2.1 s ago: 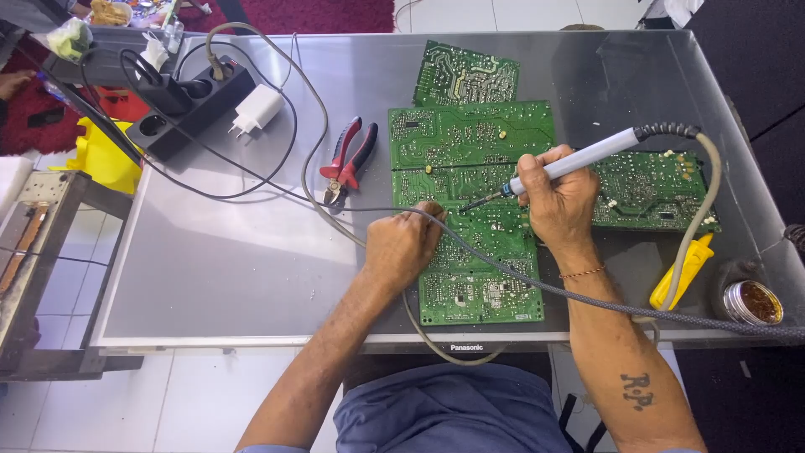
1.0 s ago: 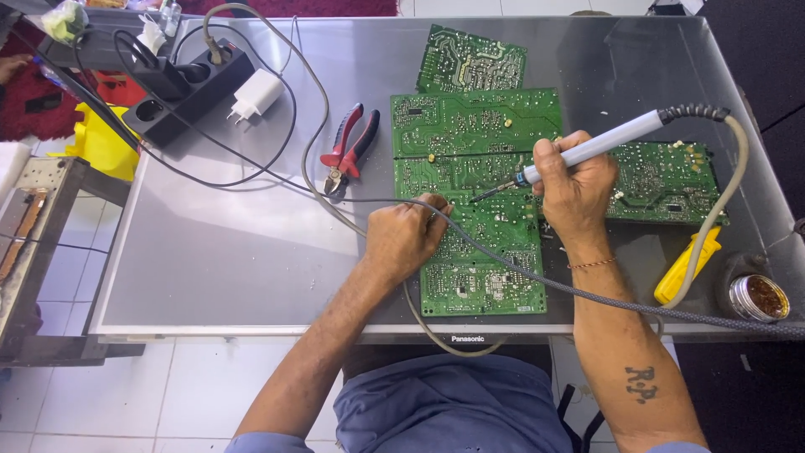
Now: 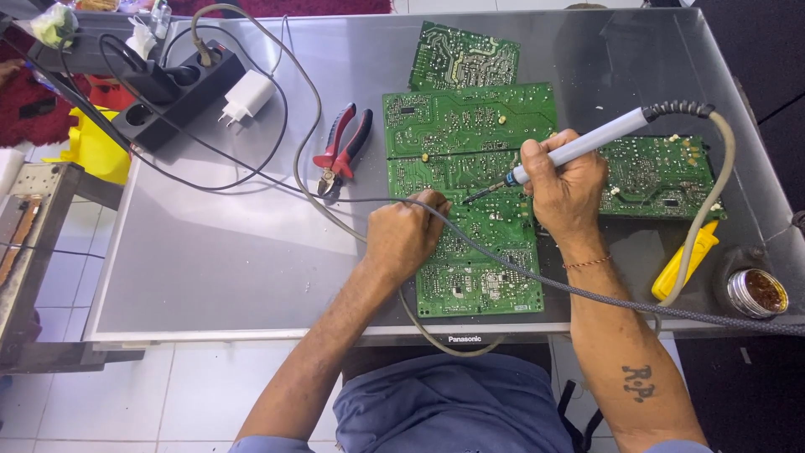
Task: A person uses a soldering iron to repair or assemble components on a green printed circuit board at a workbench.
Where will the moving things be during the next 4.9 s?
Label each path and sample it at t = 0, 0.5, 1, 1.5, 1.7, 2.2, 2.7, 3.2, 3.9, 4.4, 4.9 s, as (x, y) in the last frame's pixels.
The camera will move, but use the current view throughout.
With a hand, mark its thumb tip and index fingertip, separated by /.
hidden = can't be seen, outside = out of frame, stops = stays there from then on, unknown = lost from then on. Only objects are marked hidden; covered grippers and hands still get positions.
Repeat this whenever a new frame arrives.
light blue soldering iron: (579, 147) (578, 148) (578, 148) (581, 148) (579, 148) (585, 146) (587, 146) (600, 140) (589, 144) stops
right hand: (527, 140)/(531, 162) (526, 141)/(531, 162) (525, 141)/(529, 161) (529, 141)/(530, 163) (525, 141)/(529, 163) (535, 138)/(535, 159) (535, 139)/(535, 157) (549, 132)/(548, 155) (535, 135)/(535, 156) stops

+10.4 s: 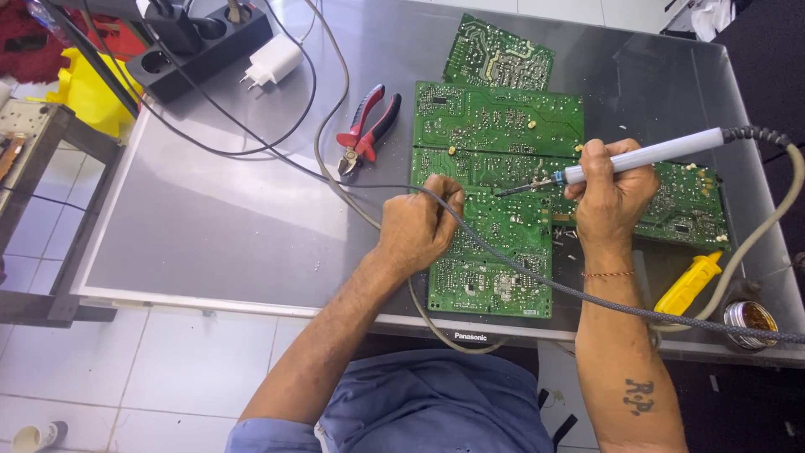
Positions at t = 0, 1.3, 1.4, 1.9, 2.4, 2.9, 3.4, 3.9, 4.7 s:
thin solder wire: (472, 193) (486, 193) (490, 189) (489, 195) stops
left hand: (460, 195)/(453, 197) (473, 195)/(475, 193) (479, 192)/(480, 187) (480, 197)/(480, 196) (475, 196)/(478, 195) (475, 198)/(479, 196) (475, 198)/(479, 196) (475, 199)/(479, 196) (477, 205)/(480, 203)

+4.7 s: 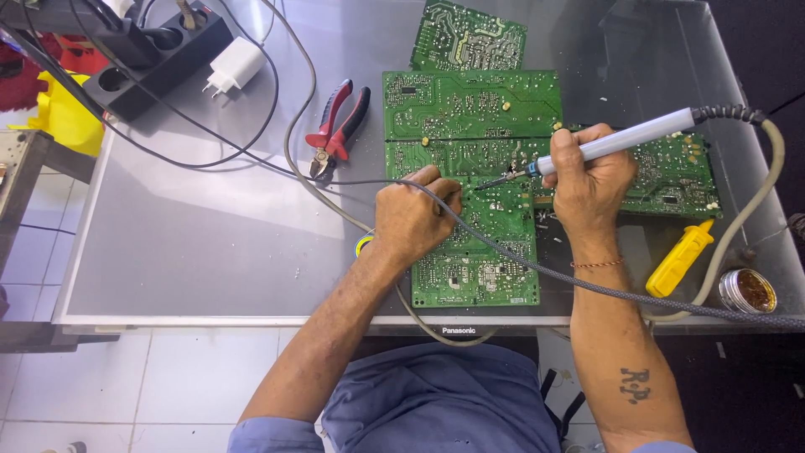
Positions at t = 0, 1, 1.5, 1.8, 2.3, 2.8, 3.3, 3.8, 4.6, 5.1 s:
light blue soldering iron: (610, 143) (606, 144) (602, 145) (602, 144) (602, 143) (601, 144) (603, 145) (624, 141) (627, 141) (621, 144)
left hand: (454, 197)/(457, 194) (457, 197)/(461, 195) (456, 198)/(461, 194) (456, 200)/(460, 195) (456, 199)/(461, 195) (456, 199)/(460, 194) (456, 201)/(461, 196) (457, 189)/(461, 184) (449, 187)/(443, 187) (446, 185)/(444, 184)
right hand: (559, 131)/(558, 154) (550, 131)/(549, 154) (552, 131)/(550, 154) (550, 132)/(550, 154) (551, 133)/(550, 154) (550, 134)/(550, 154) (553, 133)/(551, 154) (577, 128)/(569, 153) (574, 126)/(568, 152) (569, 130)/(565, 155)

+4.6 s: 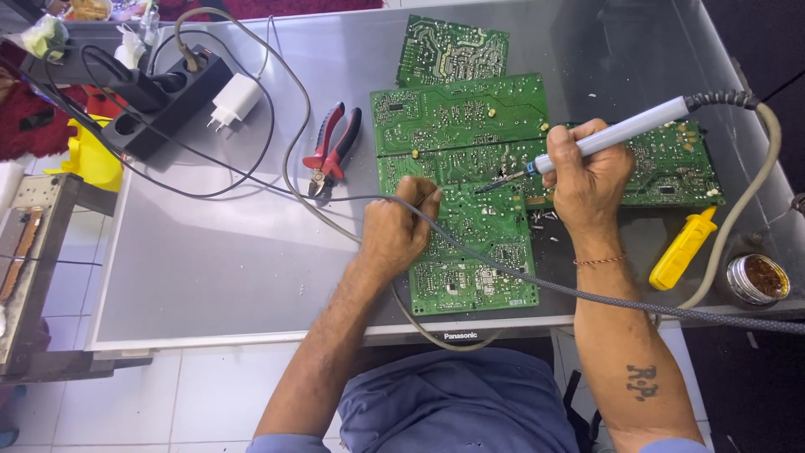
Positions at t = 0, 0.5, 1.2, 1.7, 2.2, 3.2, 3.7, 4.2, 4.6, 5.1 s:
light blue soldering iron: (606, 137) (600, 140) (593, 142) (588, 143) (585, 144) (586, 144) (585, 144) (602, 139) stops
thin solder wire: (448, 186) (447, 184) (464, 202) (466, 203) (465, 203) (465, 204) (463, 203) (456, 190) (443, 183) (437, 175)
left hand: (440, 196)/(434, 196) (435, 194)/(434, 193) (453, 211)/(454, 209) (455, 214)/(456, 208) (454, 213)/(457, 209) (454, 213)/(456, 212) (452, 212)/(453, 211) (449, 201)/(451, 194) (433, 194)/(432, 192) (426, 185)/(428, 180)
right hand: (553, 127)/(551, 152) (549, 132)/(548, 155) (542, 135)/(542, 158) (538, 136)/(541, 159) (534, 137)/(537, 159) (536, 136)/(538, 161) (535, 137)/(538, 160) (551, 131)/(548, 155) stops

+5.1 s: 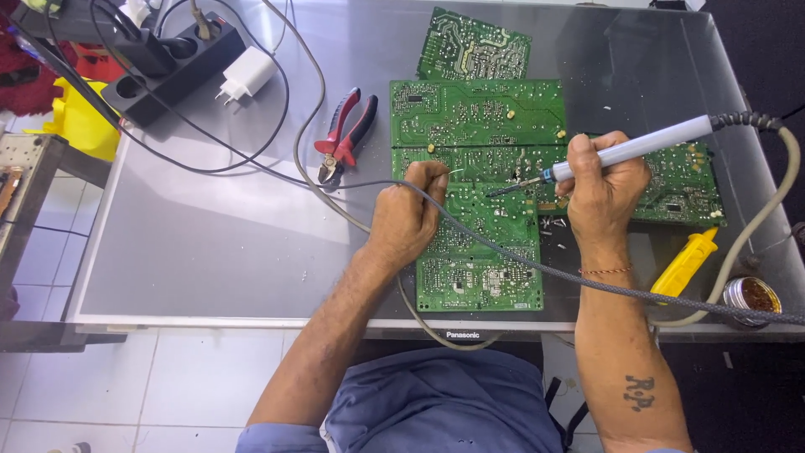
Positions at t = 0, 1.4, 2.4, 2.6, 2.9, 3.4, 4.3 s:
light blue soldering iron: (626, 151) (611, 154) stops
thin solder wire: (455, 171) (470, 190) stops
left hand: (444, 180)/(446, 176) (459, 193)/(460, 192) stops
right hand: (579, 137)/(571, 162) (558, 139)/(557, 161) stops

